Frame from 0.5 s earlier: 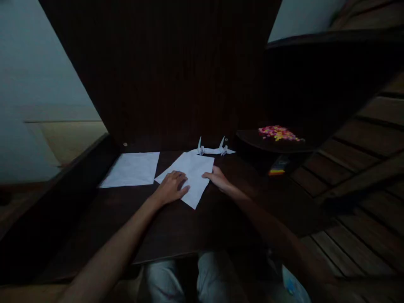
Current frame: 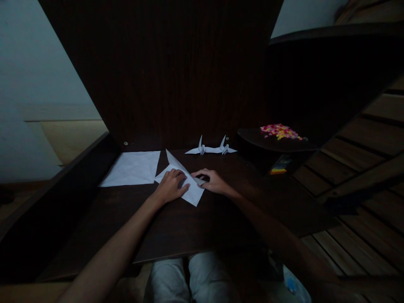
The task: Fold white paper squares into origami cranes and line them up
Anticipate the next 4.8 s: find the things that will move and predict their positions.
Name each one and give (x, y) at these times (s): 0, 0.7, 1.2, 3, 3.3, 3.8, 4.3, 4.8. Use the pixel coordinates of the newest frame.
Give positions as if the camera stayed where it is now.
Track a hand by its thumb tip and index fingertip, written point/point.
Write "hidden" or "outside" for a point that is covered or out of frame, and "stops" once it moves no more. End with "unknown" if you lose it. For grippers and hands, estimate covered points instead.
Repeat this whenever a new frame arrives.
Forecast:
white origami paper being folded: (187, 179) (182, 174) (188, 175) (189, 178) (190, 183) (189, 184) (189, 187) (190, 188)

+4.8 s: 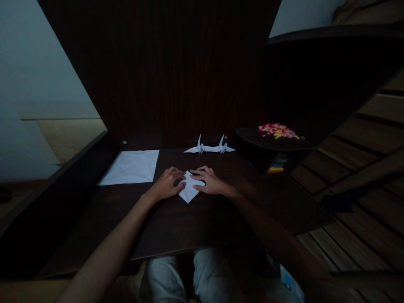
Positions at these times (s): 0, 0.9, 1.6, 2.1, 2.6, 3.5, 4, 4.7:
left hand: (185, 184)/(187, 180) (188, 188)/(188, 178) (189, 189)/(190, 176) (190, 193)/(191, 174) (190, 194)/(191, 175) (189, 187)/(192, 181) (194, 188)/(192, 179) (192, 185)/(191, 188)
right hand: (194, 188)/(187, 177) (199, 186)/(193, 180) (197, 180)/(194, 177) (200, 179)/(191, 174) (198, 179)/(193, 176) (199, 178)/(194, 177) (195, 180)/(195, 179) (194, 177)/(196, 180)

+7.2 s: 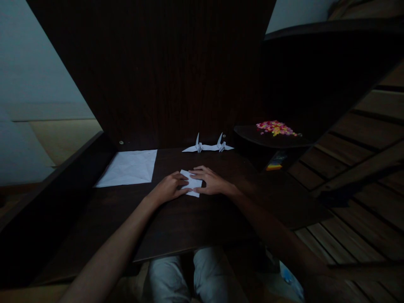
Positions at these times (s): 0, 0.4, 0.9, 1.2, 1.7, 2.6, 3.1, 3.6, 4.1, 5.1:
white origami paper being folded: (191, 183) (190, 183) (192, 180) (190, 171) (193, 182) (194, 180) (197, 172) (190, 165) (191, 166) (189, 169)
left hand: (191, 190)/(191, 186) (192, 193)/(194, 182) (186, 187)/(192, 170) (186, 174)/(187, 170) (190, 180)/(190, 181) (183, 184)/(191, 170) (188, 180)/(189, 172) (179, 171)/(181, 167) (182, 177)/(186, 170) (190, 183)/(188, 161)
right hand: (194, 190)/(187, 177) (193, 182)/(188, 178) (197, 172)/(192, 171) (201, 164)/(197, 172) (198, 172)/(195, 168) (198, 173)/(198, 170) (202, 168)/(200, 163) (203, 173)/(196, 164) (199, 170)/(199, 169) (194, 172)/(195, 163)

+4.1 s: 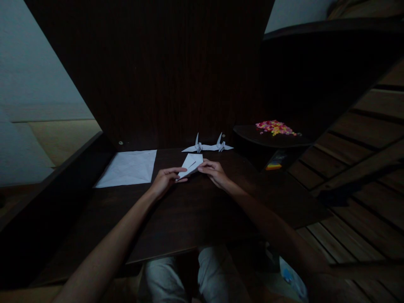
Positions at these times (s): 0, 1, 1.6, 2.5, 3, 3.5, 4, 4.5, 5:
white origami paper being folded: (191, 166) (189, 169) (190, 169) (191, 170) (191, 169) (191, 173) (190, 179) (188, 182) (188, 183)
left hand: (181, 177)/(186, 170) (190, 183)/(188, 161) (191, 191)/(187, 161) (192, 188)/(188, 161) (193, 190)/(187, 163) (189, 174)/(188, 167) (187, 175)/(185, 167) (184, 173)/(184, 171) (183, 175)/(184, 171)
right hand: (198, 170)/(199, 169) (194, 172)/(194, 163) (195, 172)/(196, 165) (196, 170)/(197, 165) (194, 172)/(196, 165) (196, 169)/(196, 164) (193, 173)/(192, 166) (196, 172)/(188, 171) (191, 177)/(190, 171)

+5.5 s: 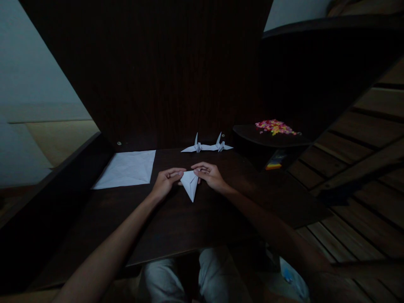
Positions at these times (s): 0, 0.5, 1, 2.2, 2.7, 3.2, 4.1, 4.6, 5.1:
left hand: (185, 173)/(186, 171) (188, 178)/(187, 171) (189, 181)/(188, 172) (187, 177)/(184, 169) (185, 175)/(183, 168) (182, 169)/(178, 164) (185, 175)/(183, 168) (186, 174)/(185, 171) (188, 176)/(185, 175)
right hand: (194, 172)/(192, 169) (192, 176)/(190, 171) (190, 180)/(188, 176) (192, 172)/(189, 173) (197, 167)/(195, 165) (192, 171)/(193, 166) (191, 174)/(189, 168) (193, 171)/(191, 171) (191, 174)/(192, 168)

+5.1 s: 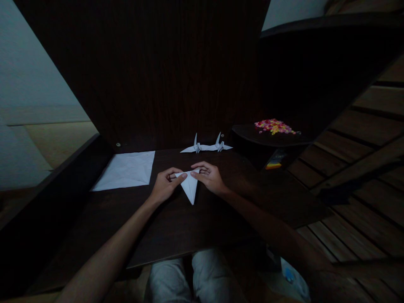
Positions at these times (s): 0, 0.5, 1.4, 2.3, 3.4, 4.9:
left hand: (188, 176)/(185, 175) (190, 180)/(185, 176) (185, 175)/(185, 176) (184, 172)/(182, 165) (188, 180)/(188, 172) (184, 197)/(184, 181)
right hand: (191, 174)/(191, 168) (190, 177)/(190, 170) (192, 169)/(193, 175) (192, 172)/(192, 168) (198, 169)/(197, 167) (194, 181)/(184, 182)

